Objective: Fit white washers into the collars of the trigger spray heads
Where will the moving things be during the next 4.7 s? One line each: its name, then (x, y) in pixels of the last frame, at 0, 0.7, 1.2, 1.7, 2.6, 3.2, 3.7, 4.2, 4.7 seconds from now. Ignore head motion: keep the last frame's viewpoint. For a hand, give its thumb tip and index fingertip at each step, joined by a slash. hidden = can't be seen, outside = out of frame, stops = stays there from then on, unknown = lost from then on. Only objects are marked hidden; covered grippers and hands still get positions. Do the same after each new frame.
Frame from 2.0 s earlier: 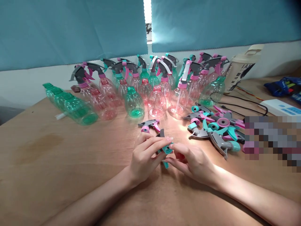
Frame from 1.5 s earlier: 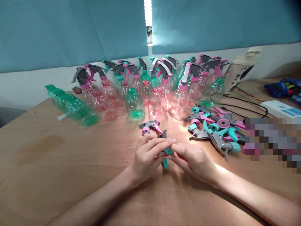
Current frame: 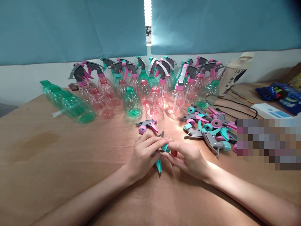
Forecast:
teal and grey spray head: (162, 149) (161, 150) (159, 146) (162, 149) (155, 141) (158, 141) (158, 147) stops
white washer: hidden hidden hidden hidden (169, 137) (168, 134) (159, 139) stops
left hand: (166, 147)/(170, 142) (166, 147)/(172, 139) (163, 144)/(166, 136) (165, 146)/(167, 139) (158, 141)/(155, 132) (163, 141)/(161, 132) (161, 144)/(163, 141) (162, 145)/(163, 136) (162, 146)/(160, 135)
right hand: (166, 156)/(165, 153) (167, 152)/(165, 154) (168, 149)/(167, 149) (166, 145)/(175, 155) (170, 140)/(166, 142) (167, 135)/(164, 136) (157, 138)/(156, 140) (158, 131)/(152, 132) (166, 140)/(158, 134)

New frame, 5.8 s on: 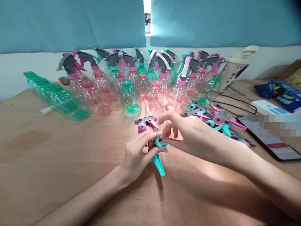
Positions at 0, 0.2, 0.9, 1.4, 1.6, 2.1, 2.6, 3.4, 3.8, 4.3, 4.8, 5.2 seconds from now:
teal and grey spray head: (159, 148) (158, 146) (159, 145) (199, 121) (208, 114) (202, 110) (196, 106) stops
white washer: (161, 142) (160, 141) (160, 140) (200, 116) (209, 109) hidden hidden hidden hidden hidden hidden hidden
pink and grey spray head: (146, 122) (146, 122) (146, 122) (146, 122) (146, 122) (149, 121) (145, 129) (173, 125) (173, 127) stops
left hand: (164, 147)/(163, 136) (163, 146)/(163, 135) (164, 146)/(163, 132) (208, 120)/(201, 112) (216, 116)/(208, 108) (149, 115)/(154, 116) (146, 135)/(153, 133) (179, 130)/(178, 122) (184, 132)/(175, 127) stops
right hand: (166, 138)/(159, 130) (169, 137)/(159, 135) (170, 129)/(167, 127) (278, 53)/(268, 46) outside/(292, 35) (199, 130)/(191, 117) (192, 147)/(176, 131) (192, 132)/(197, 127) (190, 134)/(190, 129) (190, 147)/(186, 141) (191, 136)/(176, 134) (193, 137)/(177, 131)

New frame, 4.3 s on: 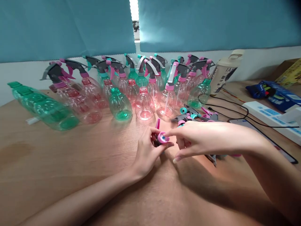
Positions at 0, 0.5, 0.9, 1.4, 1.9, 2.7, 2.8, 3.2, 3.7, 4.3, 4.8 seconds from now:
pink and grey spray head: (161, 137) (161, 137) (163, 136) (163, 137) (163, 138) (164, 139) (163, 138) (164, 138) (165, 141) (167, 141) (157, 131)
white washer: (163, 138) (163, 138) (164, 137) (164, 138) (164, 139) (165, 140) (163, 139) (165, 139) (165, 138) (167, 138) (168, 112)
left hand: (172, 143)/(163, 137) (170, 142)/(163, 138) (171, 142)/(164, 136) (170, 143)/(164, 137) (165, 144)/(164, 139) (168, 144)/(166, 139) (167, 144)/(166, 139) (169, 143)/(166, 139) (169, 144)/(167, 140) (172, 144)/(168, 140) (166, 136)/(160, 132)
right hand: (175, 160)/(173, 151) (175, 148)/(164, 144) (178, 148)/(164, 140) (174, 147)/(166, 141) (171, 140)/(171, 145) (169, 143)/(169, 143) (168, 144)/(169, 144) (167, 144)/(165, 140) (167, 143)/(168, 142) (169, 137)/(171, 144) (168, 110)/(170, 110)

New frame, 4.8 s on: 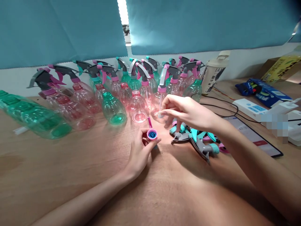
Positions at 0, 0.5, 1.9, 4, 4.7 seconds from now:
pink and grey spray head: (152, 134) (153, 135) (156, 137) (157, 138) (154, 138)
white washer: (160, 116) (160, 122) (156, 138) hidden hidden
left hand: (160, 138)/(155, 134) (161, 139)/(155, 135) (163, 142)/(159, 136) (158, 142)/(163, 139) (158, 141)/(162, 136)
right hand: (159, 114)/(162, 113) (160, 127)/(155, 117) (155, 134)/(156, 129) unknown

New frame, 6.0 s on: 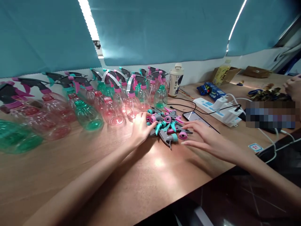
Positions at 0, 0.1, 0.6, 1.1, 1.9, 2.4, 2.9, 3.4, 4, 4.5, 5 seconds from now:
teal and grey spray head: hidden hidden hidden (150, 140) (152, 140) (149, 147) (141, 151) (146, 151) (117, 152) (123, 156) (114, 155)
pile of teal and pink spray heads: (166, 124) (165, 124) (160, 126) (160, 129) (164, 131) (164, 134) (155, 136) (159, 134) (161, 132) (158, 130) (152, 133)
left hand: (157, 121)/(153, 118) (154, 122)/(149, 119) (152, 121)/(150, 113) (149, 130)/(147, 119) (156, 132)/(151, 120) (154, 148)/(150, 130) (136, 152)/(138, 141) (148, 153)/(141, 149) (120, 158)/(117, 147) (126, 165)/(127, 155) (121, 159)/(119, 153)
right hand: (183, 142)/(181, 129) (176, 137)/(175, 122) (158, 131)/(157, 119) (160, 142)/(160, 120) (153, 118)/(154, 113) (156, 125)/(149, 122) (150, 138)/(150, 125) (152, 157)/(150, 134) (166, 161)/(175, 132) (155, 146)/(161, 124) (120, 155)/(116, 155)

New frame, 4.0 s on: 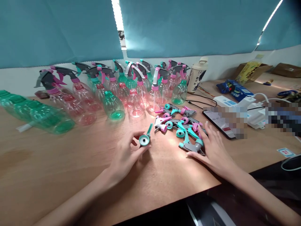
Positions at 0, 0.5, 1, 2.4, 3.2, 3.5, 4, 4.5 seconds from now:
teal and grey spray head: (145, 139) (148, 144) (141, 142) (140, 141) (144, 145) stops
left hand: (148, 145)/(144, 135) (151, 152)/(152, 144) (146, 146)/(144, 141) (144, 146)/(145, 140) (146, 150)/(149, 144) (147, 149)/(148, 145) stops
right hand: (187, 153)/(198, 127) (177, 138)/(184, 117) (148, 142)/(144, 142) (145, 151)/(142, 142) (145, 147)/(144, 139) (146, 145)/(143, 136) (146, 146)/(142, 136) (147, 142)/(141, 134)

